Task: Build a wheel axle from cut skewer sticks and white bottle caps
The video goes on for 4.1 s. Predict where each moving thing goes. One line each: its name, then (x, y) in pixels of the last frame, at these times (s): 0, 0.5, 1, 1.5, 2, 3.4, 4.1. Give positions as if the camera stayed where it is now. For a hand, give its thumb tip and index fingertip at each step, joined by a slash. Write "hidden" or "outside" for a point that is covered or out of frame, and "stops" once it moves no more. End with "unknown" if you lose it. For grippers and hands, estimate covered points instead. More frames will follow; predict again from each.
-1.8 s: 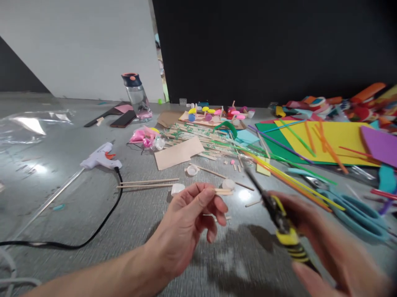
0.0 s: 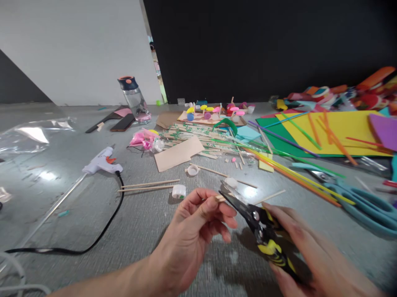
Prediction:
black and yellow snips: (264, 233) (262, 235) (283, 230) (274, 237) (285, 235) (277, 243) (299, 192)
bunch of short cut skewer pieces: (220, 199) (222, 205) (233, 209) (236, 213) (239, 224) (228, 225) (218, 199)
left hand: (218, 196)/(220, 203) (224, 204)/(223, 213) (230, 207)/(223, 218) (235, 215)/(229, 219) (244, 227)/(241, 236) (237, 223)/(231, 228) (225, 199)/(224, 202)
right hand: (279, 253)/(265, 210) (272, 249)/(259, 205) (273, 247)/(268, 202) (282, 254)/(264, 212) (279, 245)/(267, 209) (287, 248)/(268, 218) (285, 197)/(303, 184)

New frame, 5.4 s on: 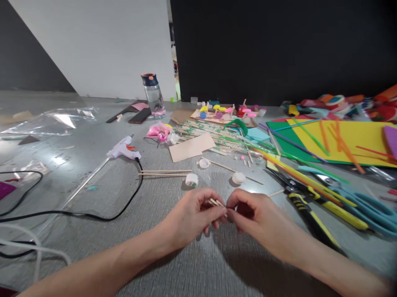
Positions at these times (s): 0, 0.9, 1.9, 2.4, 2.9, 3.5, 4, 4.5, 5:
bunch of short cut skewer pieces: (217, 205) (215, 204) (222, 203) (220, 205) (221, 205) (225, 206) (228, 196) (230, 198) (230, 198)
white bottle cap with green mark: (192, 180) (192, 180) (192, 180) (192, 180) (192, 180) (192, 180) (192, 180) (192, 181) (200, 184)
left hand: (229, 209)/(225, 211) (224, 207)/(221, 214) (230, 205)/(223, 211) (227, 196)/(221, 208) (232, 199)/(224, 213) (224, 198)/(221, 207) (206, 187)/(206, 172) (192, 183)/(195, 181) (199, 187)/(203, 182)
right hand: (226, 210)/(229, 218) (220, 214)/(223, 227) (224, 213)/(228, 225) (221, 217)/(231, 236) (221, 215)/(215, 231) (225, 211)/(230, 225) (238, 196)/(241, 206) (241, 180)/(240, 174) (242, 178)/(248, 192)

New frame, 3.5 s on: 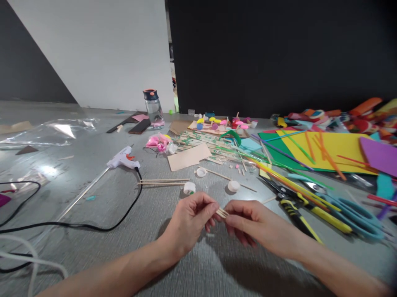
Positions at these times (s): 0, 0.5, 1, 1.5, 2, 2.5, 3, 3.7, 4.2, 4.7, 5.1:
bunch of short cut skewer pieces: (221, 213) (224, 204) stops
white bottle cap with green mark: (189, 188) (189, 188) (190, 190) (197, 193) (200, 194) (209, 196) (216, 208) (200, 193) stops
plain white bottle cap: (233, 186) (233, 186) (233, 186) (234, 193) (232, 193) (231, 198) (232, 205) (231, 191) (227, 193) stops
bunch of long wooden skewers: (164, 181) (164, 181) (164, 181) (164, 181) (164, 181) (164, 181) (164, 181) (164, 181) (166, 184) (182, 172) (196, 191)
left hand: (220, 205)/(218, 214) (203, 196)/(204, 181) (190, 191)/(193, 190) (197, 195)/(201, 191) (200, 197)/(204, 193) (209, 203)/(212, 193) (212, 215)/(221, 202) (203, 198)/(204, 190) (170, 183)/(174, 181) (186, 173)/(190, 176) (203, 184)/(205, 189)
right hand: (221, 218)/(227, 232) (234, 204)/(237, 214) (237, 188)/(235, 183) (237, 186)/(244, 200) (234, 195)/(236, 195) (240, 203)/(234, 195) (241, 212)/(232, 203) (233, 191)/(232, 190) (249, 187)/(247, 183) (260, 189)/(257, 193) (259, 196)/(261, 202)

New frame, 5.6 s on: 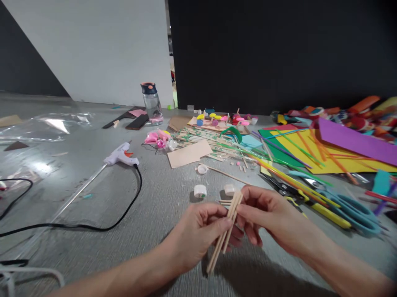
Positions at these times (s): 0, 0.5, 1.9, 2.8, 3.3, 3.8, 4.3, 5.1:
bunch of long wooden skewers: (226, 230) (229, 236) (223, 228) (240, 245) (237, 258) (228, 246) (230, 230) (227, 230)
left hand: (243, 220)/(243, 230) (245, 226)/(244, 243) (237, 218)/(237, 231) (231, 213)/(231, 217) (238, 219)/(232, 230) (235, 212)/(230, 220) (249, 217)/(252, 239) (246, 222)/(243, 237)
right hand: (233, 205)/(239, 216) (233, 207)/(232, 213) (240, 187)/(239, 205) (227, 225)/(244, 246) (220, 232)/(221, 253) (217, 216)/(221, 238) (228, 206)/(237, 228) (299, 217)/(307, 214)

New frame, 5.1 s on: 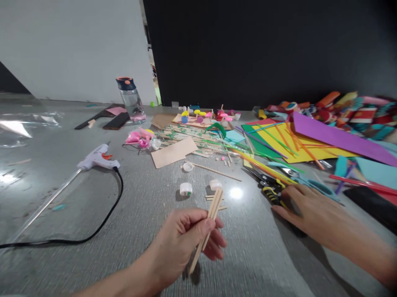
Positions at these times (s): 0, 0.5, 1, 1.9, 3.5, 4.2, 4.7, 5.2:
black and yellow snips: (273, 188) (267, 201) (259, 221) (264, 224) (256, 227) (243, 230) (246, 228) (274, 209)
bunch of long wooden skewers: (208, 228) (208, 224) (211, 222) (217, 228) (205, 218) (205, 221) (202, 219) (205, 225)
left hand: (225, 218)/(224, 232) (226, 219)/(225, 234) (222, 219)/(221, 239) (227, 227)/(228, 247) (221, 214)/(222, 227) (219, 219)/(220, 229) (217, 215)/(218, 225) (222, 215)/(220, 230)

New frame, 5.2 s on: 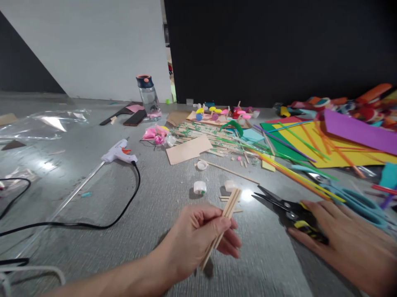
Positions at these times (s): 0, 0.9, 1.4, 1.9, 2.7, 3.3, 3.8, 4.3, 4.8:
black and yellow snips: (299, 216) (307, 215) (301, 222) (288, 221) (261, 220) stops
bunch of long wooden skewers: (223, 226) (227, 218) (223, 210) (225, 204) (225, 207) (225, 205) (225, 209) stops
left hand: (243, 218)/(239, 233) (247, 216)/(248, 231) (239, 201)/(240, 212) (239, 200)/(240, 209) (241, 204)/(241, 217) (239, 205)/(242, 217) (241, 208)/(242, 220) stops
right hand: (291, 229)/(297, 210) (228, 193)/(236, 212) (313, 239)/(306, 209) unknown

